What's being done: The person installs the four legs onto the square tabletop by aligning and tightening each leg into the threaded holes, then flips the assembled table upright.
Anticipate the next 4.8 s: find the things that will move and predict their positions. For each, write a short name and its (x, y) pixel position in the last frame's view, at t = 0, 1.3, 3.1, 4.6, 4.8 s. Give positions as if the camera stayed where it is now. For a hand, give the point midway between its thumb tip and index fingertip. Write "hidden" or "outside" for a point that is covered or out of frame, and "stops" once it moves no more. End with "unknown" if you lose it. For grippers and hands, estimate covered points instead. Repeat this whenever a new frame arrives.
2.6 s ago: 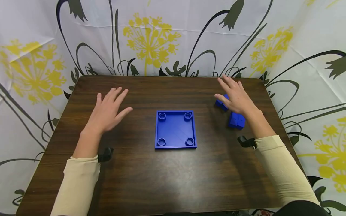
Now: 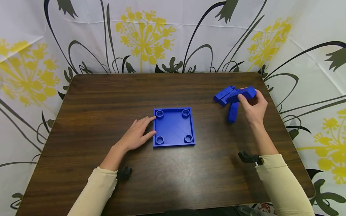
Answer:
blue square table leg: (242, 95) (159, 105) stops
right hand: (233, 93) (150, 101) (150, 104) stops

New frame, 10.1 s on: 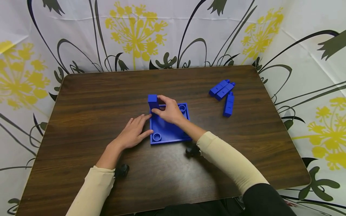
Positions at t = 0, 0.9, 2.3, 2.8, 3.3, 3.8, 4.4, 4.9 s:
blue square table leg: (229, 105) (229, 105) (221, 95) (192, 94) (184, 98) (184, 100) stops
right hand: (147, 104) (220, 100) (210, 97) (183, 93) (176, 98) (175, 98) stops

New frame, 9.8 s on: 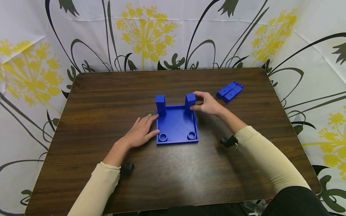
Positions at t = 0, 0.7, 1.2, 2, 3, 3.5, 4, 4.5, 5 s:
right hand: (182, 104) (181, 102) (180, 103) (181, 101) (181, 103) (181, 103) (181, 103) (187, 101) (220, 90)

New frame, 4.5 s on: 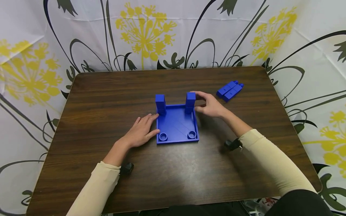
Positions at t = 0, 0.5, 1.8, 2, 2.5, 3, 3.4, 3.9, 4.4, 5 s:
blue square table leg: (234, 92) (230, 94) (233, 99) (232, 99) (225, 94) (211, 79) (183, 103) (163, 125) (161, 130) (162, 132)
right hand: (186, 100) (220, 90) (224, 101) (224, 100) (219, 94) (202, 79) (175, 102) (155, 123) (153, 130) (152, 130)

